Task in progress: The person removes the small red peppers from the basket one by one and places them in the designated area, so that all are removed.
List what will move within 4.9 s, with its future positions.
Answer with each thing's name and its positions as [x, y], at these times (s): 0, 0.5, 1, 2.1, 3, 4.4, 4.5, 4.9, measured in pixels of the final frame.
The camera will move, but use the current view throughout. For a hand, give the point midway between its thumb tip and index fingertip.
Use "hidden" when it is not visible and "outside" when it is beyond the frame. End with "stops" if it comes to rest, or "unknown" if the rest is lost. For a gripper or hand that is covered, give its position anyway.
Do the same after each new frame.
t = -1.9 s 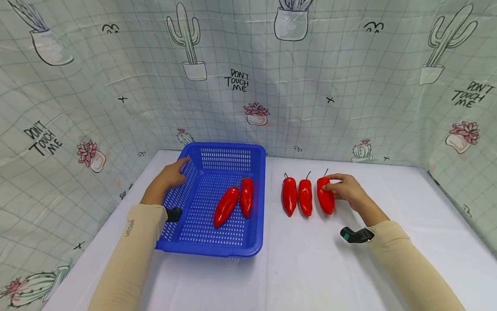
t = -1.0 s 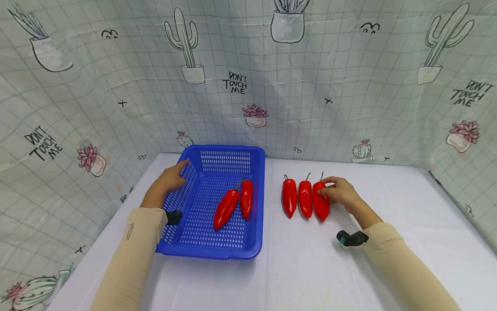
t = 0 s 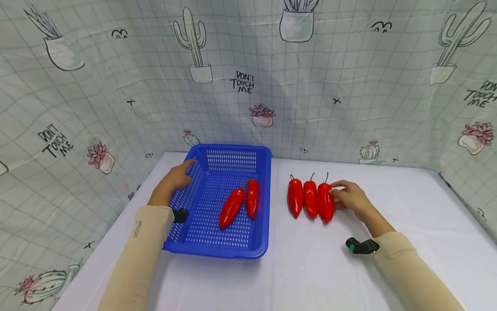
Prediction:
small red pepper: [326, 202] [315, 203] stops
small red pepper: [231, 208] [231, 208] [231, 208] [231, 208] [231, 208] [225, 214] [225, 212] [218, 199]
right hand: [331, 187] [336, 167] [315, 153] [248, 140] [228, 174] [214, 201] [213, 199] [209, 182]

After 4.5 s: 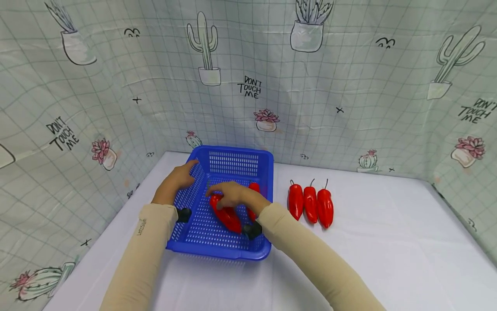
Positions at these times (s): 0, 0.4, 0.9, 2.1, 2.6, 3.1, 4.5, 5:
small red pepper: [226, 214] [220, 201] [224, 184] [248, 167] [256, 168] [267, 168] [322, 180] [338, 186]
right hand: [215, 201] [212, 184] [219, 168] [245, 152] [255, 153] [265, 152] [323, 163] [339, 168]

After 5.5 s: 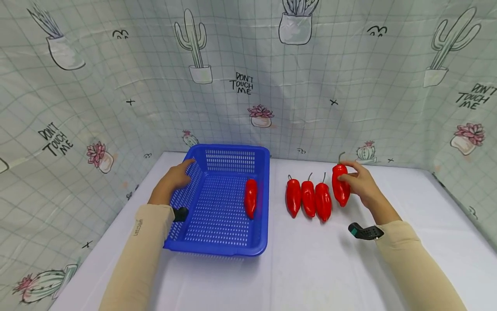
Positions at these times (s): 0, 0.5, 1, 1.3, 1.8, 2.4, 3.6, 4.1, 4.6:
small red pepper: [341, 185] [346, 193] [342, 198] [340, 198] [335, 198] [319, 197] stops
right hand: [340, 168] [344, 178] [345, 186] [342, 189] [341, 186] [349, 174] [294, 140] [263, 143] [251, 154]

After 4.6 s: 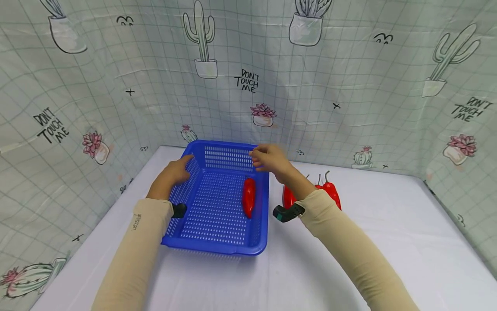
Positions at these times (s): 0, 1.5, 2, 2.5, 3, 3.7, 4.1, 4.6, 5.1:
small red pepper: [248, 197] [243, 204] [240, 198] [239, 183] [239, 176] [249, 168] [262, 165] [284, 163] [313, 165]
right hand: [252, 153] [240, 188] [235, 185] [234, 173] [236, 166] [248, 156] [261, 153] [285, 150] [313, 151]

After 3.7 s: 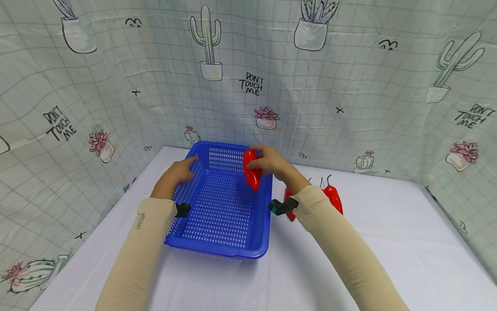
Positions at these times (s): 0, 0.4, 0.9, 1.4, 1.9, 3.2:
small red pepper: [252, 170] [265, 167] [287, 165] [317, 168] [335, 177] hidden
right hand: [251, 157] [264, 155] [287, 152] [315, 154] [334, 163] unknown

